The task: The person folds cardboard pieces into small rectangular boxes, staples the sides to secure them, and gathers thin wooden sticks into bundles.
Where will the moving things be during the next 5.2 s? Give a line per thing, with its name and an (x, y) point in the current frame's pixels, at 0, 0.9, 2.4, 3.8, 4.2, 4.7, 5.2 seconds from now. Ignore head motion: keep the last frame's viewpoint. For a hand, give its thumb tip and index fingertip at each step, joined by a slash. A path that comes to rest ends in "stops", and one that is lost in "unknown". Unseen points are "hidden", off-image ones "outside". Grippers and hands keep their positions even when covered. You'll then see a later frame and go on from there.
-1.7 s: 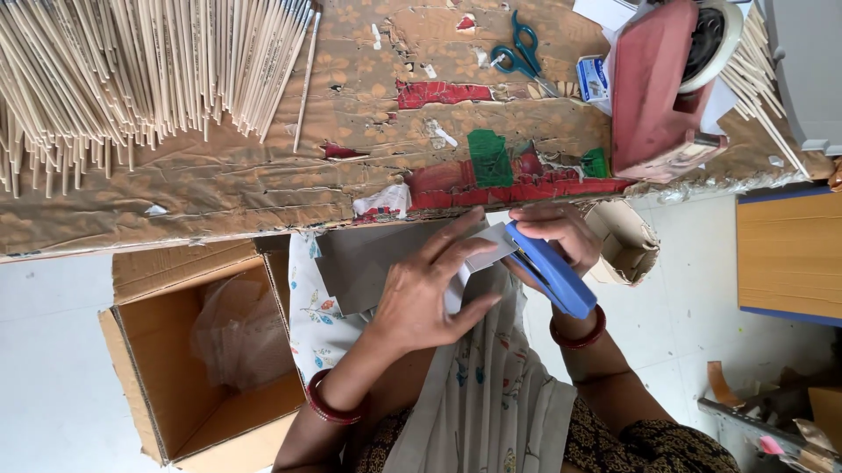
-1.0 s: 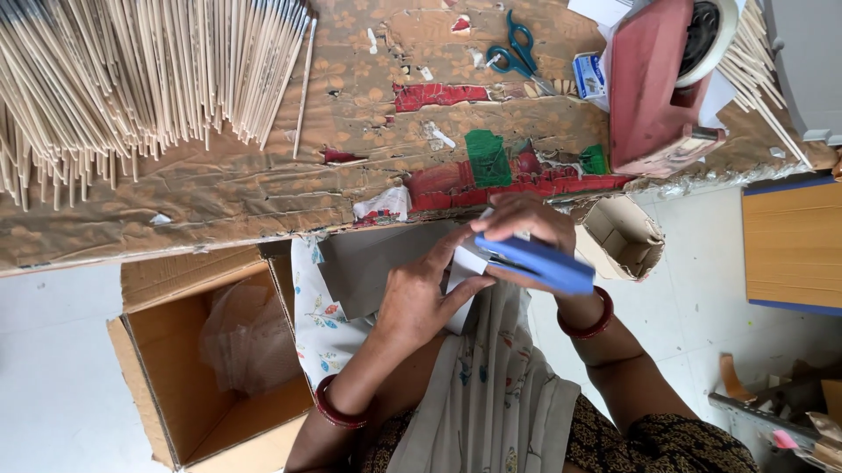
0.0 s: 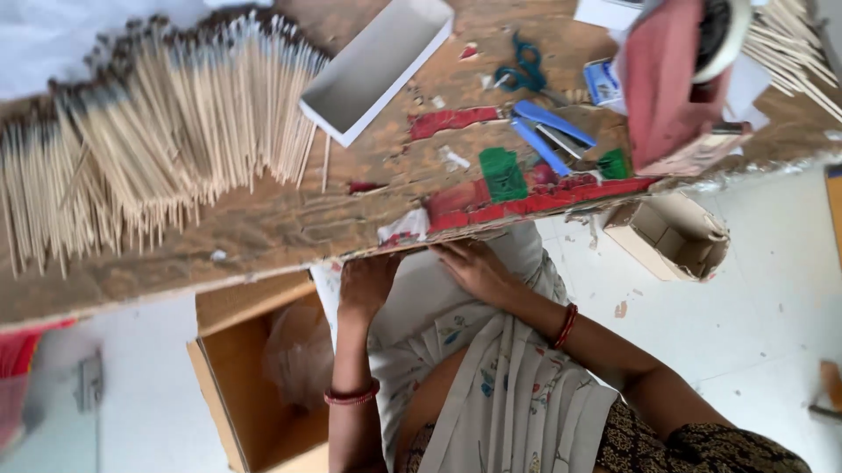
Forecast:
blue stapler: (550, 135) (550, 135) (550, 135) (561, 292) (551, 285) (566, 144) (566, 144)
white cardboard box: hidden (456, 244) (501, 258) (500, 259) (493, 260) (444, 207) (480, 264)
left hand: (398, 255)/(386, 251) (447, 264)/(433, 256) (500, 254)/(506, 244) (509, 287)/(503, 239) (505, 287)/(489, 230) (368, 276)/(323, 259) (504, 285)/(462, 238)
right hand: (436, 267)/(433, 251) (490, 286)/(494, 260) (553, 179)/(582, 131) (502, 274)/(527, 255) (494, 277)/(512, 251) (572, 181)/(587, 140) (498, 252)/(495, 233)

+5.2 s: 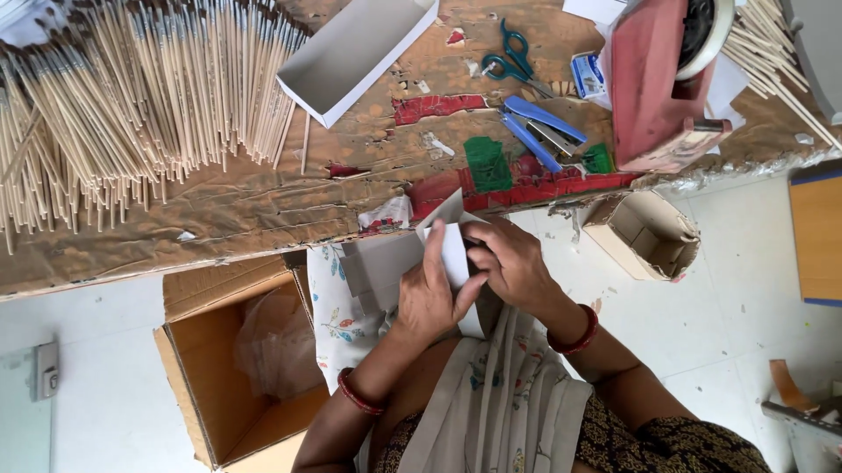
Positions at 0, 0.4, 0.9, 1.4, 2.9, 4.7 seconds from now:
blue stapler: (541, 131) (541, 131) (541, 131) (547, 257) (524, 108) (609, 81)
white cardboard box: (454, 256) (475, 260) (473, 258) (486, 261) (448, 247) (344, 155)
left hand: (481, 276)/(436, 231) (469, 266)/(474, 254) (469, 254)/(470, 247) (479, 258)/(479, 244) (414, 267)/(375, 231) (254, 209)/(241, 209)
right hand: (471, 242)/(466, 223) (492, 240)/(488, 213) (516, 161)/(550, 112) (498, 264)/(511, 230) (521, 145)/(543, 86) unknown

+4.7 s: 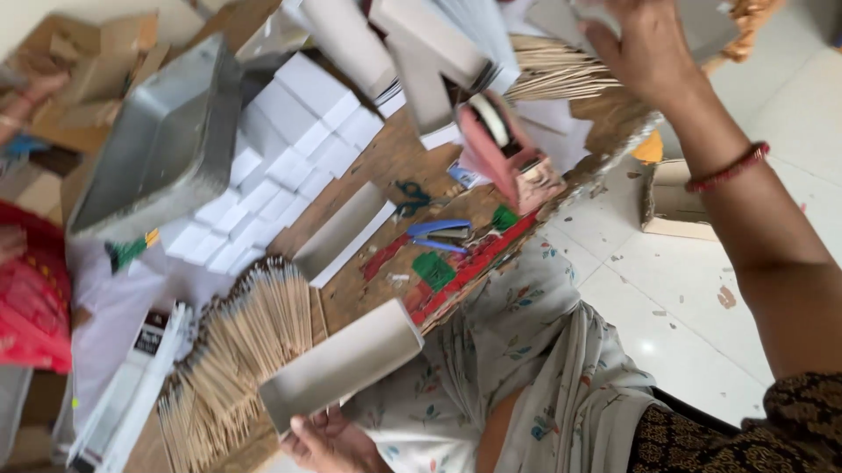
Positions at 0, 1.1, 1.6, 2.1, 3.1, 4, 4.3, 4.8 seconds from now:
white cardboard box: (342, 365) (383, 297) stops
bubble wrap piece: hidden hidden hidden hidden (507, 465) (436, 451) (498, 326) (347, 413)
left hand: (292, 436)/(289, 438) outside unknown

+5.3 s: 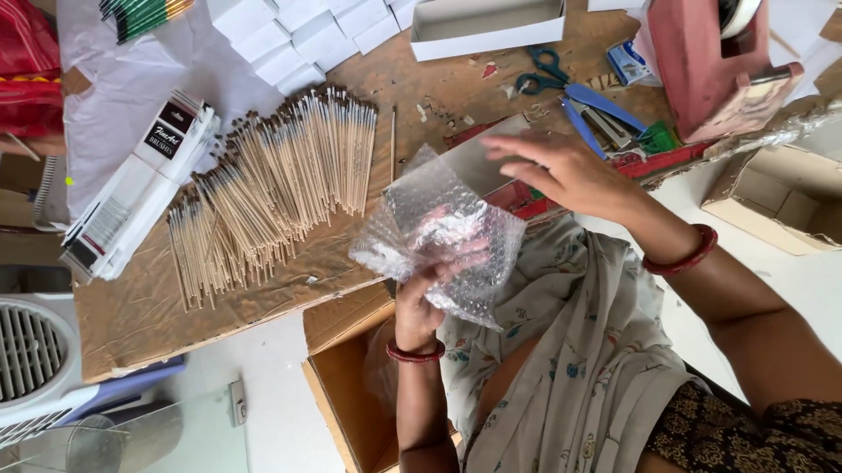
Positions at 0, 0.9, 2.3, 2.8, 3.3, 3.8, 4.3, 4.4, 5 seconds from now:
white cardboard box: (476, 160) (459, 186) (486, 179) (497, 181) (502, 172) (502, 172) (510, 176) stops
bubble wrap piece: (438, 239) (458, 156) (522, 151) (516, 154) (516, 149) (511, 153) (505, 160) (507, 154) (502, 167)
red tape dispenser: (717, 63) (717, 63) (717, 63) (718, 43) (745, 29) (753, 40) (778, 41) (781, 36) (776, 21)
small white paper sheet: hidden hidden hidden hidden hidden hidden (667, 47) (664, 41) (554, 101)
left hand: (440, 274)/(443, 266) (433, 187)/(405, 187) (501, 211)/(481, 166) (502, 218)/(485, 179) (495, 207)/(482, 179) (492, 207)/(476, 180) (481, 196)/(475, 182) stops
right hand: (508, 178)/(485, 151) (482, 113)/(489, 59) (797, 345)/(752, 309) (735, 93)/(821, 34) (679, 75)/(672, 61) (670, 45)/(662, 34) (670, 28)/(676, 24) (666, 28)/(673, 23) (607, 90)/(606, 84)

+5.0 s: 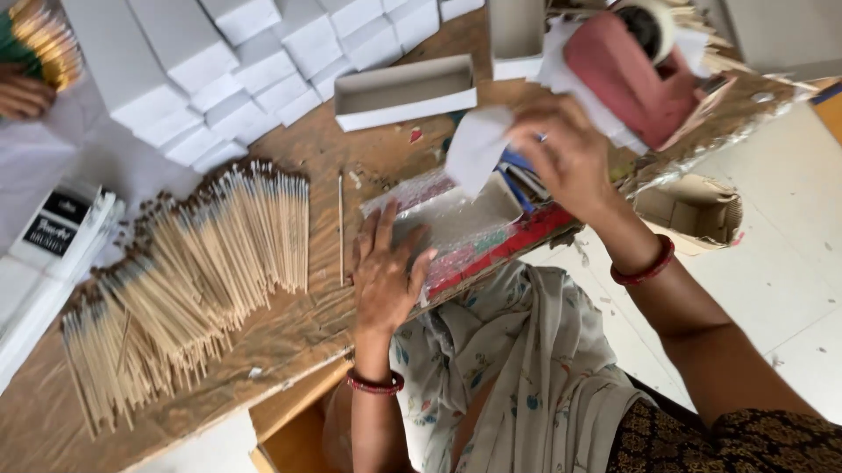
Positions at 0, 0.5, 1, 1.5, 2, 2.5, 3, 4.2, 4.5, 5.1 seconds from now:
white cardboard box: (454, 218) (429, 230) (433, 219) (424, 226) (363, 132) (376, 135) (388, 132) (403, 114) stops
bubble wrap piece: (441, 217) (421, 201) (432, 216) (429, 228) (359, 136) (376, 132) (383, 130) (400, 108) stops
small white paper sheet: (476, 148) (429, 232) (449, 230) (431, 219) (357, 138) (379, 142) (371, 145) (409, 120) stops
large bundle of wooden brushes: hidden hidden hidden hidden (264, 215) (266, 194) (218, 170) (315, 195) (323, 200) (317, 203)
left hand: (427, 248)/(420, 228) (400, 246)/(384, 249) (465, 260)/(426, 225) (439, 255)/(408, 224) (295, 207)/(219, 216) (274, 221)/(255, 230) (266, 203)/(262, 204) (352, 200)/(340, 185) (363, 204)/(344, 184) (359, 203)/(344, 186)
right hand: (522, 134)/(519, 129) (467, 222)/(461, 211) (469, 218)/(458, 201) (458, 175)/(425, 173) (392, 96)/(378, 90) (357, 325)/(303, 382) (372, 185)/(394, 161) (362, 135)/(348, 114) (351, 183)/(339, 172) (352, 176)/(336, 163)

